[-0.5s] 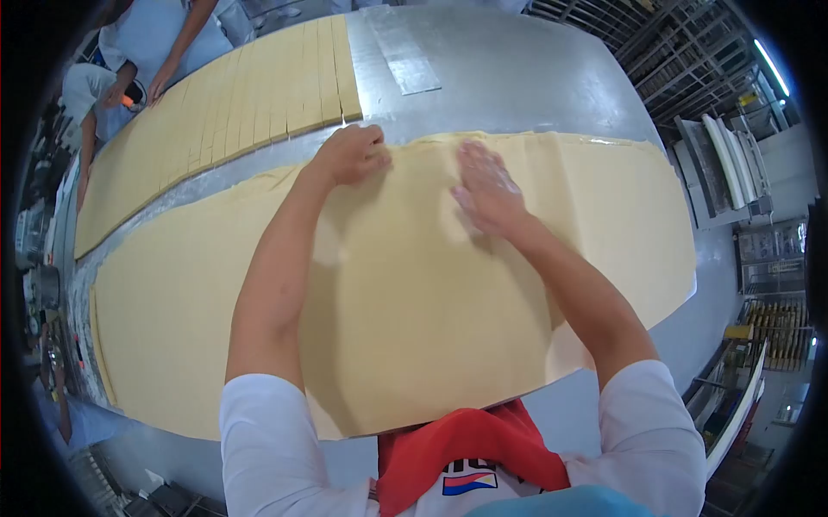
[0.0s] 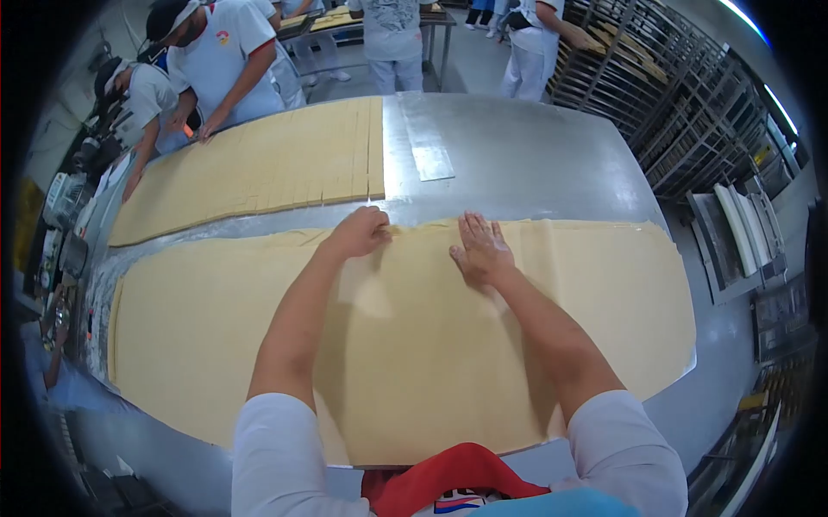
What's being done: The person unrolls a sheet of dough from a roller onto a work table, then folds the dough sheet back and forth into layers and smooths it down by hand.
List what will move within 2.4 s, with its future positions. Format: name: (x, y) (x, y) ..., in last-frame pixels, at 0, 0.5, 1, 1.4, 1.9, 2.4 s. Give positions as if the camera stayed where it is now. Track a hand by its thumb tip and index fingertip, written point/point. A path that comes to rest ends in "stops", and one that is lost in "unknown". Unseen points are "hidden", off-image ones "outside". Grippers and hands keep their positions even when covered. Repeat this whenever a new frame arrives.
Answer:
large pale yellow dough sheet: (420, 336) (389, 343) (364, 341) (368, 338) (369, 334) (399, 342)
left hand: (386, 238)/(381, 228) (386, 226)/(383, 221) (357, 248)/(359, 229) (358, 236)/(353, 230) (352, 266)/(350, 248) (403, 269)/(397, 240)
right hand: (455, 247)/(466, 216) (410, 247)/(418, 212) (390, 247)/(388, 240) (389, 238)/(390, 227) (360, 256)/(369, 225) (411, 273)/(417, 242)

